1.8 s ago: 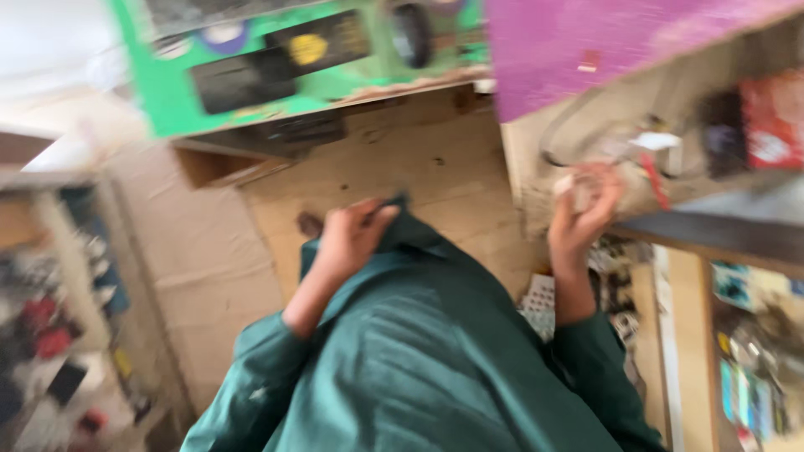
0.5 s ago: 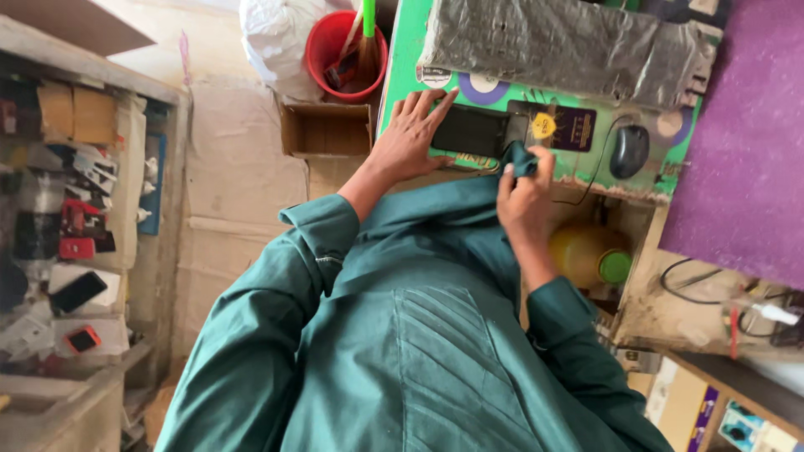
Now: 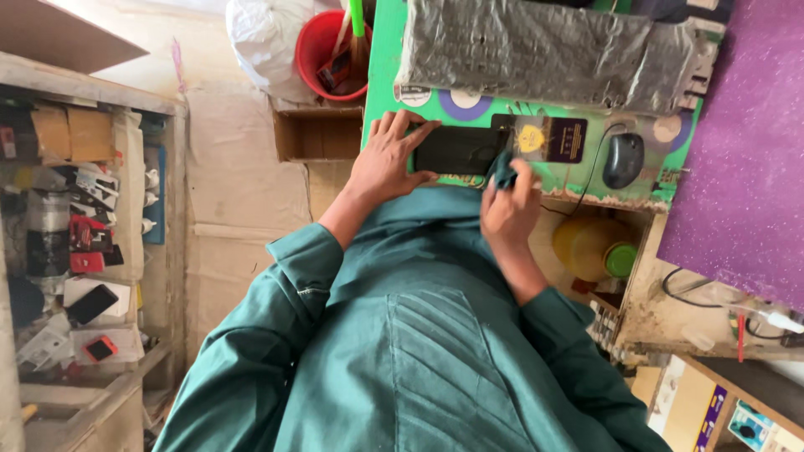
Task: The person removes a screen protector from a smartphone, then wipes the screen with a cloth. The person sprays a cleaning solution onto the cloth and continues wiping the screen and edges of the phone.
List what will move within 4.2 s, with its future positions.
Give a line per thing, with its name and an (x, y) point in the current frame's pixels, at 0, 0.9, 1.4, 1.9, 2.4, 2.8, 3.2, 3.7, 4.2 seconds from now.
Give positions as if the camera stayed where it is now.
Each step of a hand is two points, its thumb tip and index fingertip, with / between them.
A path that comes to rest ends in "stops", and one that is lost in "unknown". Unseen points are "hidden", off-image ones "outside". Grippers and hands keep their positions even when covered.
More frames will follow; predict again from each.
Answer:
right hand: (477, 166)/(486, 165) (480, 155)/(491, 140) (482, 155)/(487, 137) (485, 152)/(488, 134) (489, 151)/(487, 135) (496, 148)/(492, 125) (494, 141)/(489, 121) (464, 143)/(463, 134) (471, 146)/(468, 137)

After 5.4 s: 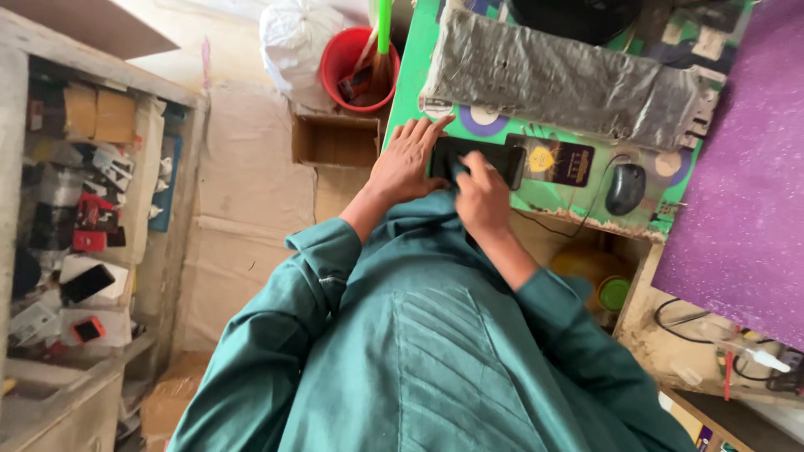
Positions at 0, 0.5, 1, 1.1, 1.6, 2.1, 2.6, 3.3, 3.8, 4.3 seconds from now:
right hand: (466, 171)/(463, 165) (476, 177)/(471, 163) (452, 180)/(452, 178) (448, 179)/(451, 180) (444, 179)/(446, 180) (442, 175)/(446, 178) (442, 165)/(447, 167) (445, 163)/(447, 163) (442, 162)/(446, 162) (441, 172)/(447, 172)

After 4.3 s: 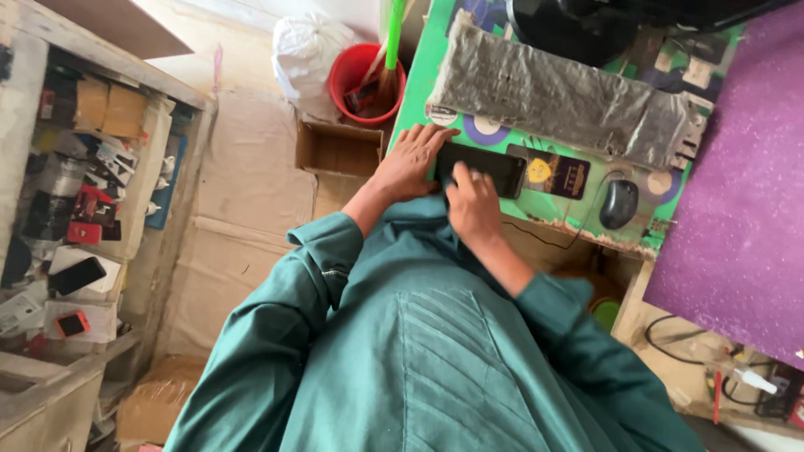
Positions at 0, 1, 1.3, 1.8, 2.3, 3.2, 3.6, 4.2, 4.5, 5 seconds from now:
black smartphone: (481, 168) (480, 168) (479, 168) (488, 170) (490, 170) (418, 223) (412, 248) (394, 260) (392, 267) (411, 280)
left hand: (436, 187)/(463, 125) (434, 188)/(464, 124) (444, 192)/(464, 129) (449, 185)/(468, 139) (453, 189)/(477, 138) (365, 158)/(429, 142) (374, 188)/(427, 189) (360, 200)/(401, 206) (362, 203)/(400, 210) (391, 207)/(424, 210)
right hand: (443, 175)/(449, 176) (452, 199)/(453, 193) (505, 183)/(504, 171) (559, 183)/(547, 175) (531, 153)/(529, 150) (501, 224)/(501, 218) (423, 263)/(412, 262) (392, 269)/(380, 263) (392, 263)/(383, 252) (403, 242)/(404, 230)

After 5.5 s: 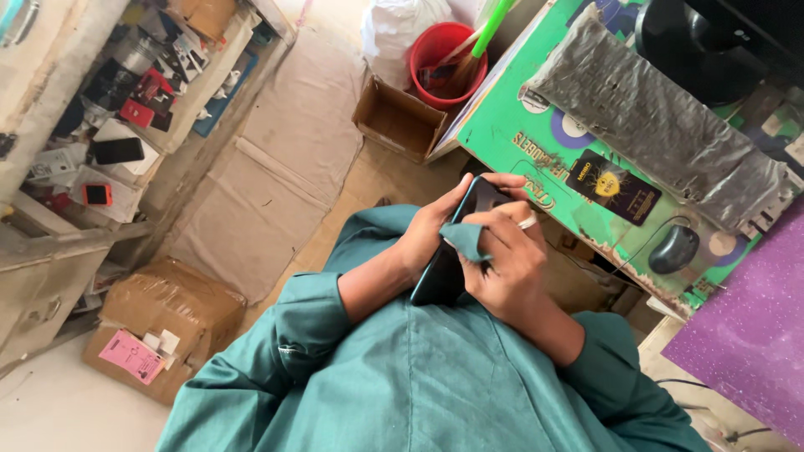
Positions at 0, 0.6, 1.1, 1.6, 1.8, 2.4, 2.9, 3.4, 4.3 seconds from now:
left hand: (467, 179)/(506, 189) (472, 177)/(507, 192) (472, 178)/(505, 195) (472, 184)/(516, 193) (478, 167)/(519, 182) (467, 174)/(507, 188) (466, 178)/(502, 194) (452, 184)/(489, 196) (444, 173)/(512, 173)
right hand: (467, 221)/(473, 209) (492, 188)/(503, 189) (491, 193)/(503, 192) (471, 228)/(478, 217) (487, 202)/(496, 200) (505, 185)/(512, 183) (498, 187)/(522, 183) (495, 192)/(509, 180) (500, 202)/(500, 192)

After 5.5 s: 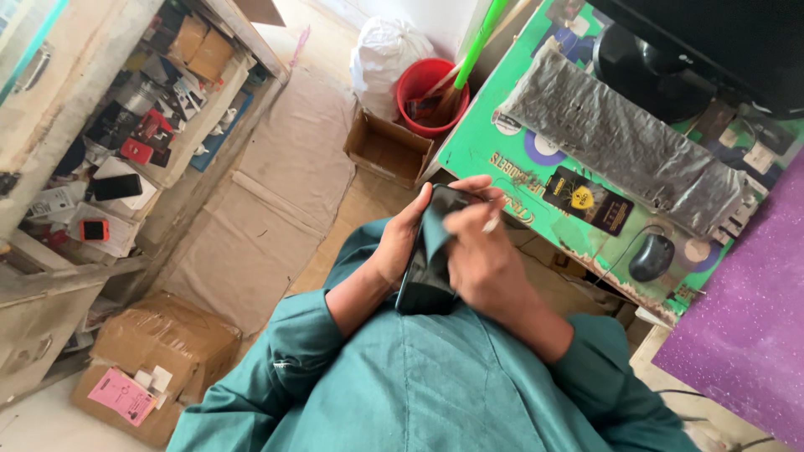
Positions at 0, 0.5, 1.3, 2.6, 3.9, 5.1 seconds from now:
black smartphone: (435, 249) (431, 244) (431, 235) (410, 244) stops
left hand: (428, 184)/(481, 186) (426, 172)/(477, 174) (422, 166)/(485, 163) (385, 177)/(447, 172) (392, 172)/(445, 170) (381, 167)/(422, 173)
right hand: (454, 247)/(454, 234) (451, 236)/(441, 220) (467, 226)/(459, 209) (461, 252)/(452, 233) (445, 228)/(441, 217) (415, 228)/(408, 225)

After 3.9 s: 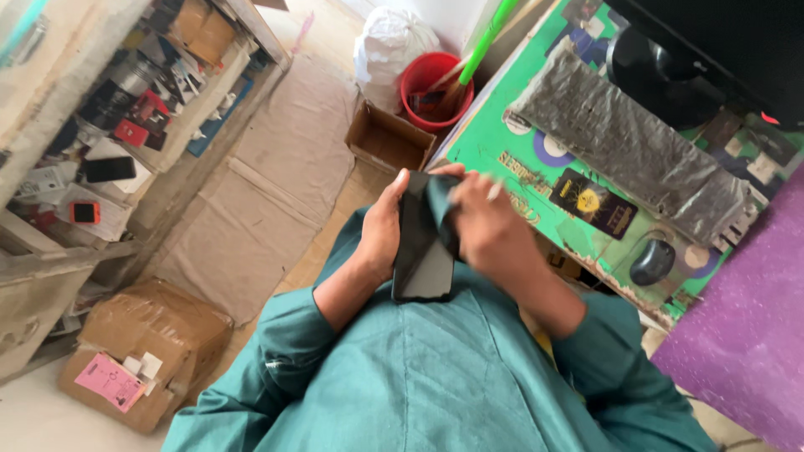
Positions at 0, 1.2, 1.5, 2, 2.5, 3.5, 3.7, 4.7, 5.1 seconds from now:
black smartphone: (426, 235) (418, 236) (412, 228) (412, 234) (410, 230) (410, 220) (419, 231) (388, 199) (390, 195)
left hand: (405, 168)/(459, 169) (391, 161)/(433, 170) (380, 164)/(422, 164) (380, 171)/(414, 172) (374, 167)/(409, 166) (381, 162)/(414, 159) (388, 164)/(422, 164) (340, 153)/(365, 146) (346, 149)/(372, 144)
right hand: (455, 226)/(452, 215) (425, 225)/(419, 223) (423, 239)/(412, 236) (408, 234)/(401, 231) (407, 210)/(401, 205) (420, 240)/(413, 237) (419, 215)/(413, 213) (390, 261)/(391, 248) (404, 262)/(390, 249)

